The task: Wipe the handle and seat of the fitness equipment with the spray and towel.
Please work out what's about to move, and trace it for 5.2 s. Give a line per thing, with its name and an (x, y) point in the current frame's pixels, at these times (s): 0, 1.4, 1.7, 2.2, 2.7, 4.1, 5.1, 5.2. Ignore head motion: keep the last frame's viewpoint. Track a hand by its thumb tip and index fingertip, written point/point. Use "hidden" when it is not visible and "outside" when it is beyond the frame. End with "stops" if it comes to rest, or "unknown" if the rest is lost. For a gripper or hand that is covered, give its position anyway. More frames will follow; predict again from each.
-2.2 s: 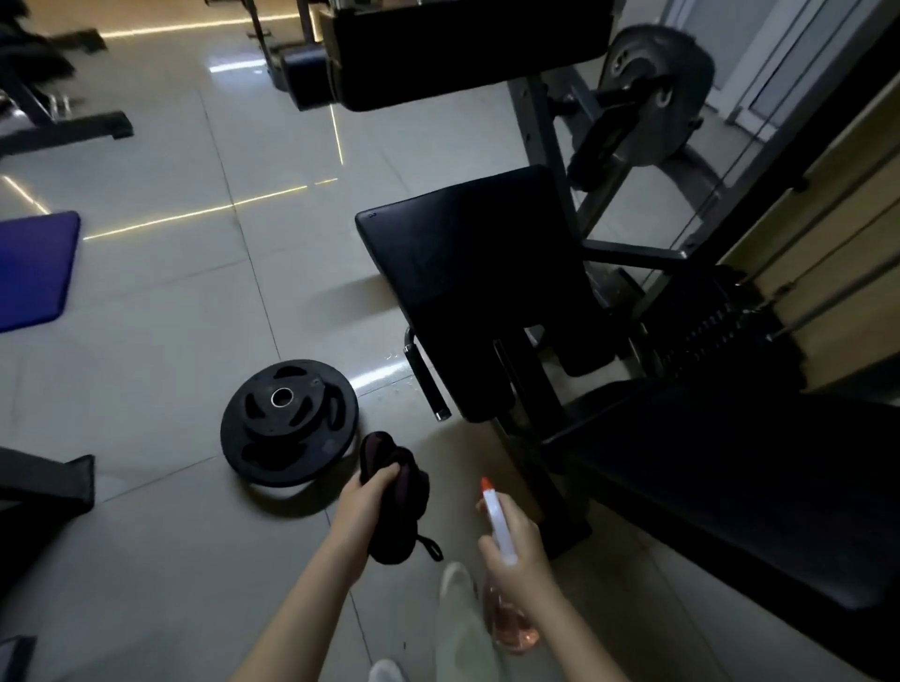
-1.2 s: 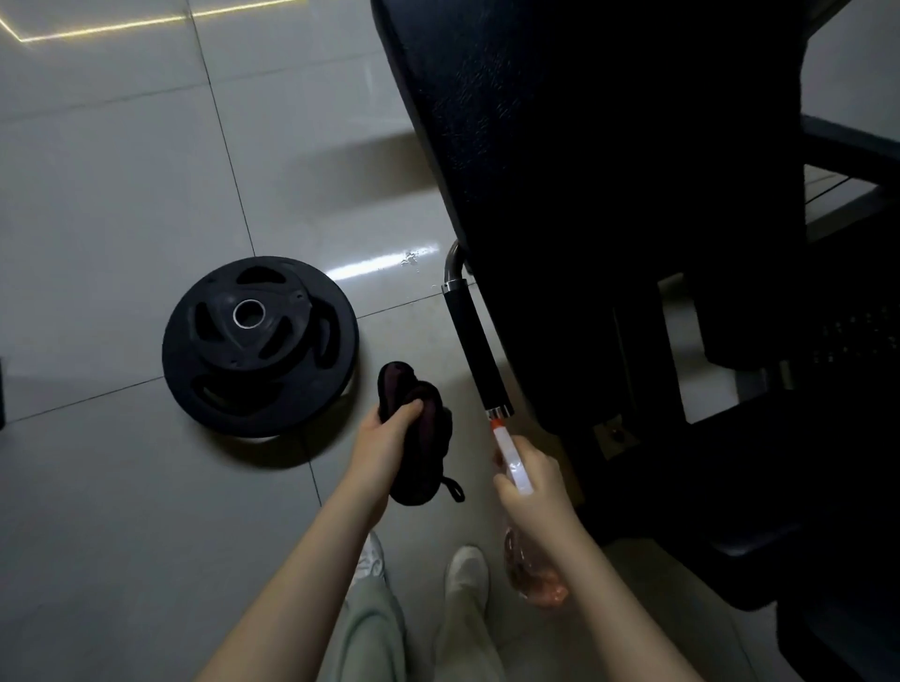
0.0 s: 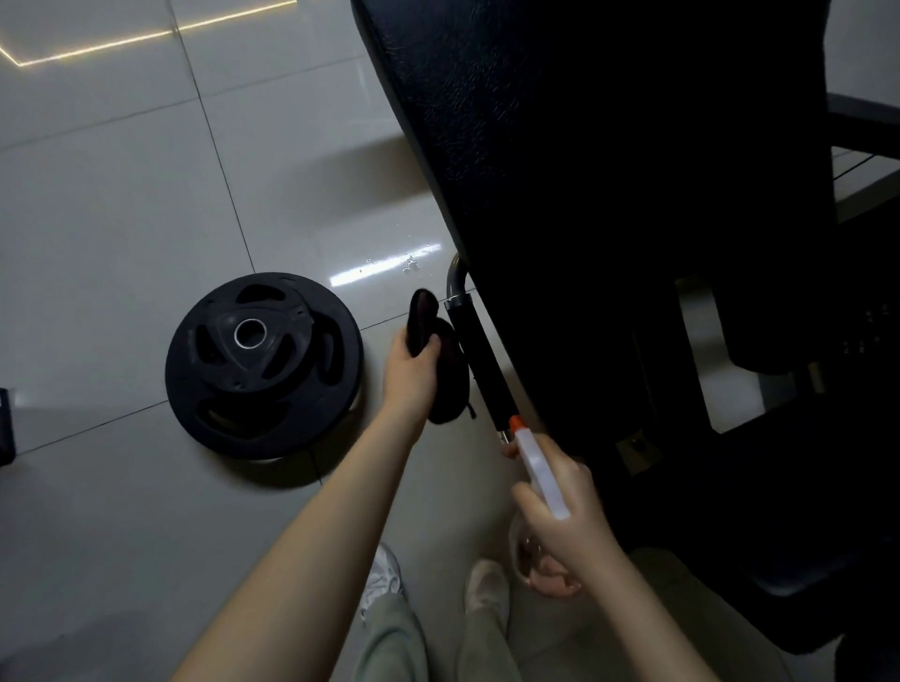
dark towel with hanging loop: (442, 359) (469, 357) (474, 358) (495, 390) (504, 438) (459, 385) (505, 269) (570, 213)
pink spray bottle with white and red head: (543, 516) (557, 539) (558, 544) (573, 563) (576, 574) (591, 607) (594, 553) (605, 550)
left hand: (435, 333)/(434, 322) (474, 352)/(467, 356) (478, 352)/(469, 355) (493, 385)/(478, 385) (492, 410)/(507, 420) (450, 373)/(447, 376) (514, 285)/(503, 237) (583, 234)/(564, 177)
right hand: (517, 476)/(504, 443) (545, 503)/(526, 462) (540, 510)/(523, 473) (556, 524)/(548, 500) (561, 545)/(546, 506) (578, 574)/(562, 537) (579, 523)/(575, 476) (589, 518)/(584, 471)

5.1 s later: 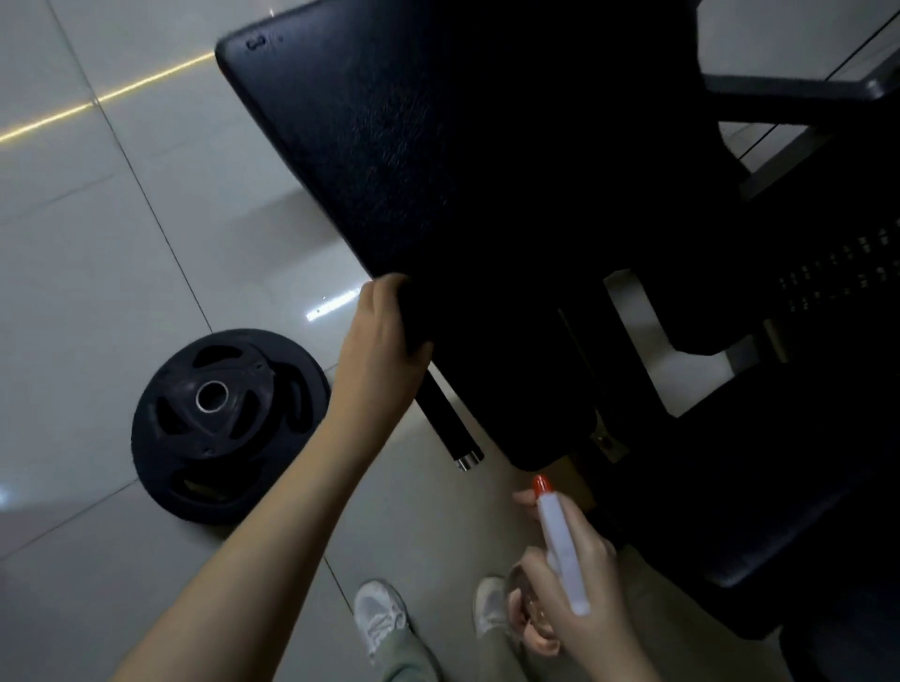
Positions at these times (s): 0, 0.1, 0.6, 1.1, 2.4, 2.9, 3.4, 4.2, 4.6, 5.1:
dark towel with hanging loop: (416, 309) (464, 248) hidden hidden (401, 388) (408, 383) (397, 376) (435, 444) (429, 425) (424, 420)
pink spray bottle with white and red head: (547, 577) (553, 573) (573, 554) (415, 419) (308, 521) (287, 530) (309, 521) (309, 528) (326, 536) (337, 534)
left hand: (428, 324)/(408, 279) (479, 266)/(452, 214) (454, 435)/(481, 367) (436, 463)/(420, 437) (334, 482)/(308, 433) (322, 487)/(297, 428) (337, 483)/(319, 435) (340, 489)/(326, 439) (358, 500)/(338, 440) (373, 490)/(338, 424)
right hand: (535, 546)/(516, 503) (540, 540)/(520, 499) (551, 512)/(541, 461) (396, 451)/(427, 326) (412, 404)/(398, 380) (424, 401)/(418, 379) (413, 393)/(389, 359) (452, 467)/(443, 439) (457, 449)/(444, 407) (448, 451)/(429, 404)

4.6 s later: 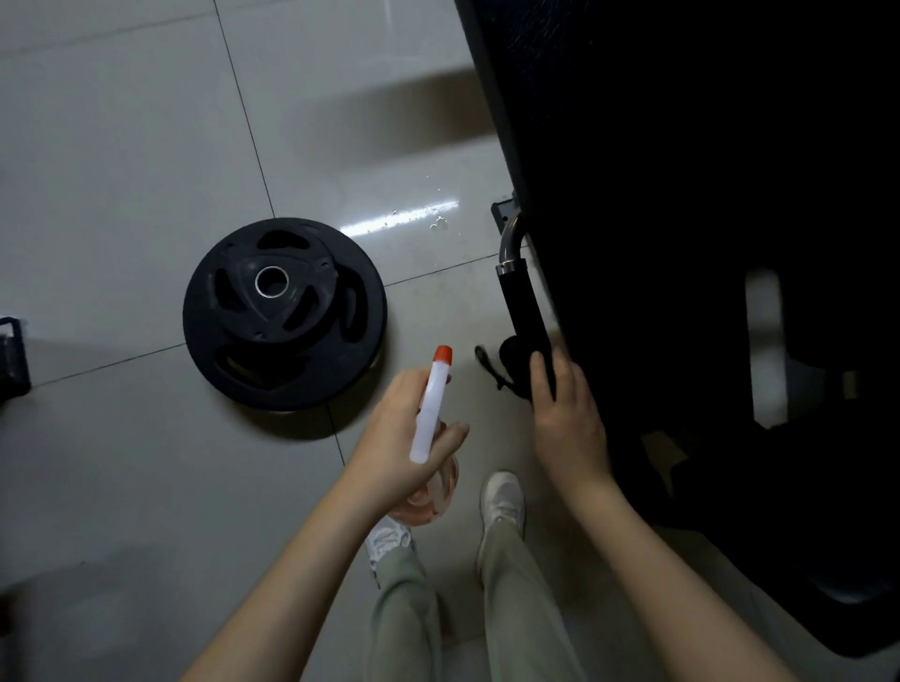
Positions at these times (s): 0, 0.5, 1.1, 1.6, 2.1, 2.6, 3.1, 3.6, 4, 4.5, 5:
dark towel with hanging loop: (525, 366) (520, 360) (510, 326) (506, 282) (584, 443) (532, 398) (537, 414) (541, 412) (531, 408) (645, 447) (672, 412)
pink spray bottle with white and red head: (427, 447) (436, 448) (442, 454) (444, 450) (451, 430) (429, 396) (440, 372) (466, 380) (461, 386) (480, 415) (474, 417)
left hand: (473, 420)/(448, 355) (481, 415)/(454, 339) (482, 427)/(457, 373) (482, 413)/(455, 362) (502, 398)/(475, 320) (475, 380)/(475, 322) (487, 363)/(491, 314) (513, 376)/(517, 323) (507, 379)/(511, 324) (505, 422)/(538, 382) (511, 414)/(508, 405)
right hand: (549, 397)/(546, 352) (536, 397)/(530, 344) (527, 361)/(520, 306) (516, 320)/(498, 280) (595, 441)/(597, 418) (572, 410)/(541, 376) (578, 409)/(567, 403) (578, 397)/(562, 384) (565, 397)/(567, 399) (649, 423)/(677, 416) (662, 393)/(694, 378)

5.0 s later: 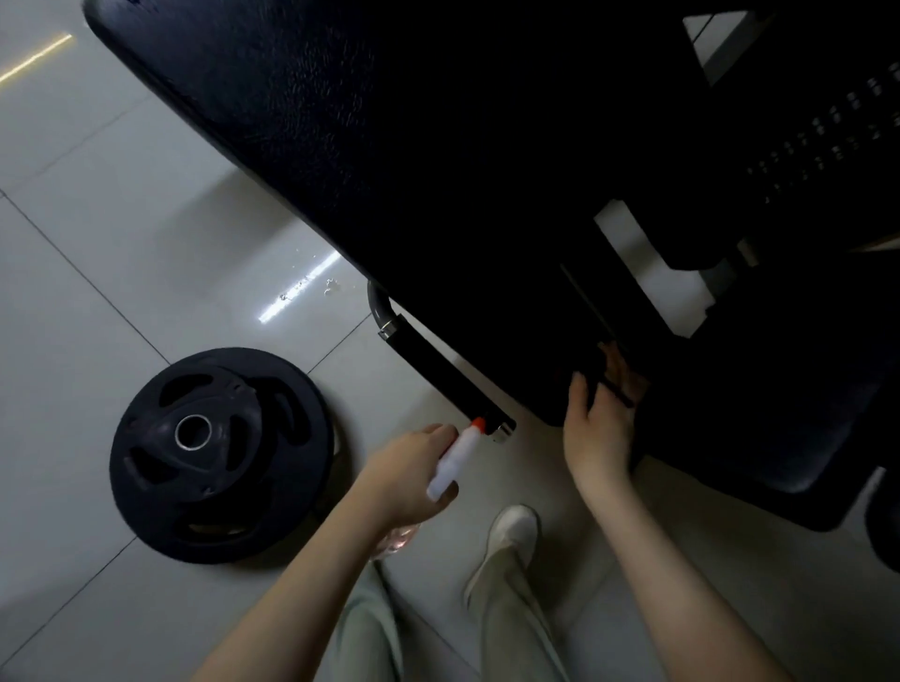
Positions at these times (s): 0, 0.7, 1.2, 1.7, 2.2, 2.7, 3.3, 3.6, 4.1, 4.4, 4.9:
dark towel with hanging loop: (596, 382) (590, 378) (564, 367) (476, 381) (482, 378) (511, 390) (556, 417) (543, 414) (506, 342) (440, 317) (427, 310)
pink spray bottle with white and red head: (426, 488) (368, 463) (346, 465) (333, 482) (344, 483) (347, 483) (386, 480) (389, 476) (371, 468) (338, 452) (293, 412)
left hand: (459, 465)/(452, 459) (395, 435)/(391, 414) (401, 427)/(389, 378) (385, 446)/(366, 414) (397, 444)/(378, 399) (406, 450)/(385, 407) (433, 450)/(427, 401) (437, 448)/(419, 418) (420, 432)/(409, 373) (388, 413)/(373, 351) (325, 366)/(328, 334)
right hand: (579, 371)/(599, 341) (571, 374)/(603, 349) (539, 368)/(553, 325) (489, 381)/(464, 370) (486, 408)/(476, 386) (505, 413)/(485, 368) (565, 429)/(540, 408) (563, 432)/(524, 404) (486, 367)/(483, 325) (454, 335)/(429, 299) (437, 339)/(431, 281)

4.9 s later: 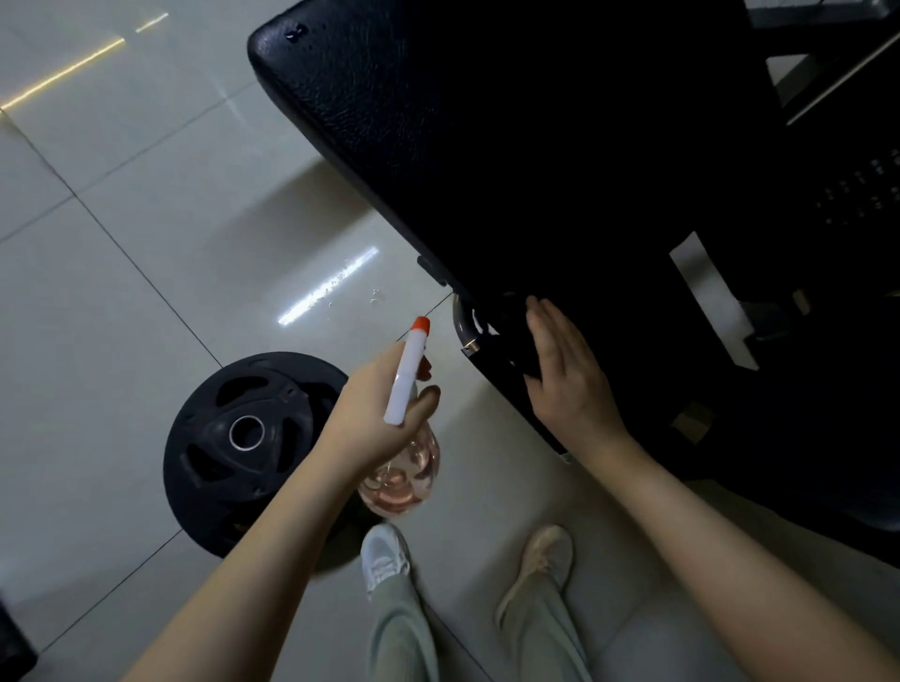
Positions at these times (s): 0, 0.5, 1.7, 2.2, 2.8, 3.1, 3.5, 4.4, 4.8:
dark towel with hanging loop: (520, 332) (478, 305) (450, 258) (420, 217) (329, 129) (359, 167) (262, 68) (410, 221) (504, 216)
pink spray bottle with white and red head: (402, 425) (355, 397) (287, 372) (276, 293) (226, 269) (226, 288) (193, 297) (209, 306) (228, 330)
left hand: (438, 382)/(432, 351) (390, 349)/(384, 327) (317, 316)/(313, 281) (298, 237)/(300, 233) (251, 211)/(244, 179) (252, 225)/(252, 206) (216, 236)/(220, 208) (244, 240)/(255, 204) (283, 251)/(281, 209)
right hand: (526, 360)/(529, 305) (494, 316)/(477, 279) (438, 277)/(429, 263) (400, 235)/(377, 215) (307, 159)/(278, 126) (369, 199)/(328, 156) (256, 88)/(258, 86) (407, 237)/(383, 218) (480, 241)/(490, 191)

